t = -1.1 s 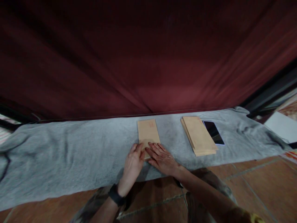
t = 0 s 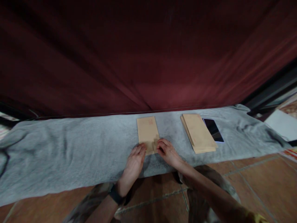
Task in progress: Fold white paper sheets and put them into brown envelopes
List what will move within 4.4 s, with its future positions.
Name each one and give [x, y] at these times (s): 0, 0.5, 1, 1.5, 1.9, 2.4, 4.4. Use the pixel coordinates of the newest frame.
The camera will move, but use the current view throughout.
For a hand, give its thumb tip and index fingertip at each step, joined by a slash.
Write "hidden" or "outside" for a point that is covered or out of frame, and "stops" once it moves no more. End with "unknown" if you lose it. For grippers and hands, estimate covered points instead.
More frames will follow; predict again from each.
left hand: [144, 154]/[149, 149] [150, 164]/[153, 151] [150, 167]/[151, 152] [149, 170]/[143, 155] [153, 169]/[150, 155] [154, 165]/[152, 153] [156, 153]/[155, 149]
right hand: [159, 150]/[156, 150] [150, 164]/[146, 152] [150, 169]/[150, 152] [156, 163]/[158, 151] [157, 162]/[159, 151] [160, 160]/[160, 150] [157, 165]/[154, 155]

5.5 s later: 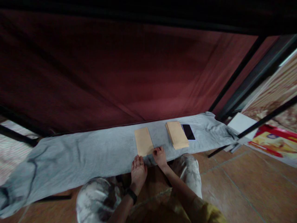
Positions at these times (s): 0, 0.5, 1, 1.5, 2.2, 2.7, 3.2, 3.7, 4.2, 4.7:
brown envelope: [144, 142] [143, 140] [167, 134] [177, 132] [175, 132] hidden hidden hidden hidden hidden
left hand: [143, 166]/[142, 158] [144, 155]/[142, 155] [168, 147]/[166, 145] [178, 143]/[176, 142] [174, 133]/[171, 134] [176, 132]/[175, 131] unknown
right hand: [155, 152]/[153, 152] [153, 148]/[157, 148] [174, 142]/[173, 146] unknown

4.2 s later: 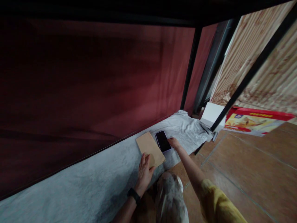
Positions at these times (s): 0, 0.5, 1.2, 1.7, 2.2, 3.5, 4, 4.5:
smartphone in purple case: [163, 141] [164, 140] [136, 213] outside outside outside outside outside
left hand: [151, 168]/[150, 156] [150, 170]/[148, 158] [121, 217]/[137, 210] outside outside outside outside outside
right hand: [165, 139]/[167, 139] [166, 137]/[167, 140] [143, 217]/[144, 217] outside outside outside outside outside

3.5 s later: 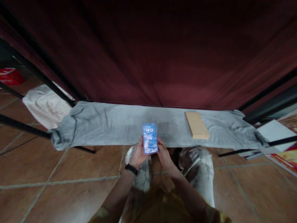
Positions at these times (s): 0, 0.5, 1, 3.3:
right hand: [157, 145]/[155, 138] [153, 151]/[157, 138] [152, 149]/[156, 138] unknown

